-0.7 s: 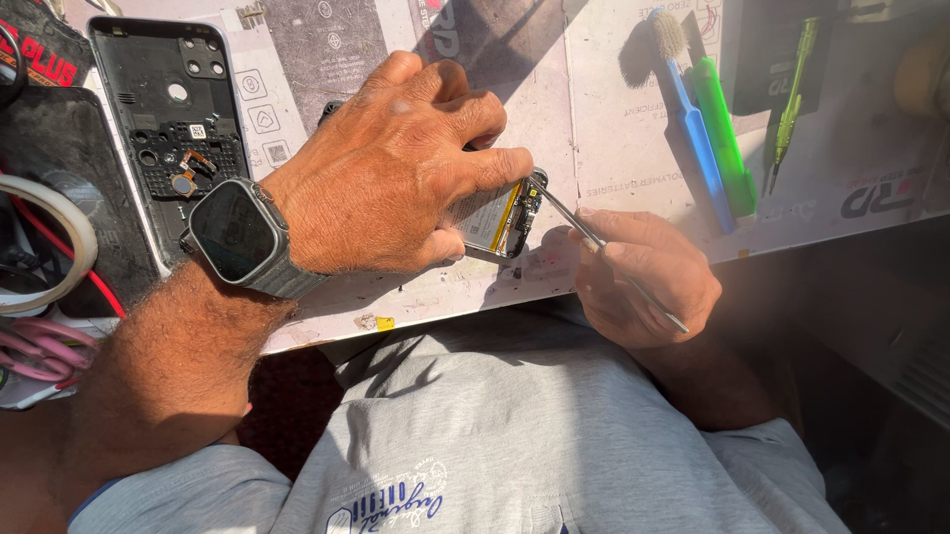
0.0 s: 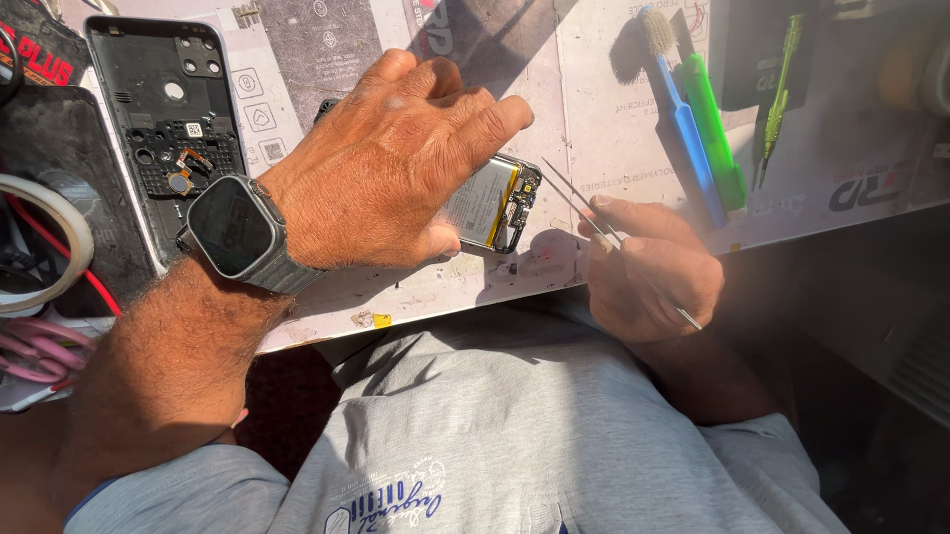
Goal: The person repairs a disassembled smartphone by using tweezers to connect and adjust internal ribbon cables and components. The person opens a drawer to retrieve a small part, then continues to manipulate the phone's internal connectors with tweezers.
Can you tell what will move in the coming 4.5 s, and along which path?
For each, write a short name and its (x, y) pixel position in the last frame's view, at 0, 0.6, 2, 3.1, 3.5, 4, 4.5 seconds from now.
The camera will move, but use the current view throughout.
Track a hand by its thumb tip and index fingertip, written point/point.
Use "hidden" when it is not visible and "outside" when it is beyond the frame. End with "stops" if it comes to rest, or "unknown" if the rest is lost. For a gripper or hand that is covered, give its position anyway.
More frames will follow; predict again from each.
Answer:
metal tweezers: (616, 243) (614, 91) stops
opened smartphone with exposed battery: (426, 178) (424, 185) (413, 224) (427, 167) (431, 160) (434, 155) (433, 167)
left hand: (441, 226)/(519, 119) (445, 245)/(502, 161) (432, 301)/(419, 267) (445, 232)/(512, 152) (448, 232)/(514, 145) (449, 237)/(507, 142) (449, 232)/(523, 68)
right hand: (592, 245)/(632, 233) (606, 216)/(598, 189) (464, 284)/(517, 215) (599, 155)/(625, 133) (609, 156)/(625, 144) (620, 160)/(633, 140) (610, 157)/(643, 135)

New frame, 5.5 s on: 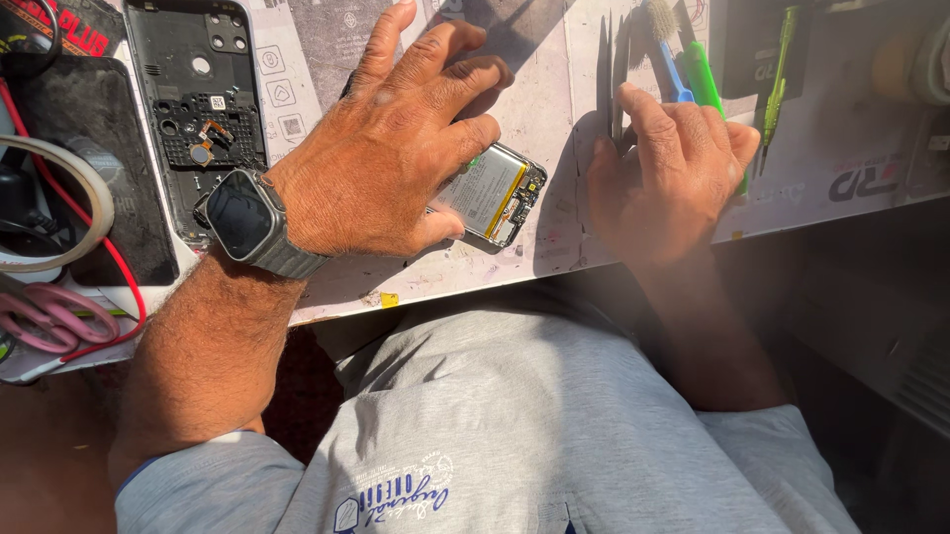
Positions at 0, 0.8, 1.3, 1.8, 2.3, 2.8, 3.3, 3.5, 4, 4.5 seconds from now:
metal tweezers: (619, 92) (611, 105) (620, 97) (618, 104) (604, 113) (619, 120) (599, 153) stops
small yellow and white tube: hidden hidden hidden hidden hidden outside hidden hidden hidden (685, 135)
left hand: (452, 221)/(484, 129) (447, 212)/(496, 134) (449, 215)/(484, 133) (442, 213)/(476, 130) (438, 222)/(482, 139) (456, 235)/(513, 100) (473, 232)/(480, 90) (470, 211)/(465, 93) (473, 160)/(447, 78) (463, 150)/(433, 71)
right hand: (609, 147)/(628, 99) (639, 123)/(627, 88) (640, 118)/(640, 86) (633, 132)/(636, 93) (615, 134)/(624, 106) (640, 148)/(671, 125) outside outside (687, 59)/(710, 11) (654, 141)/(677, 106)

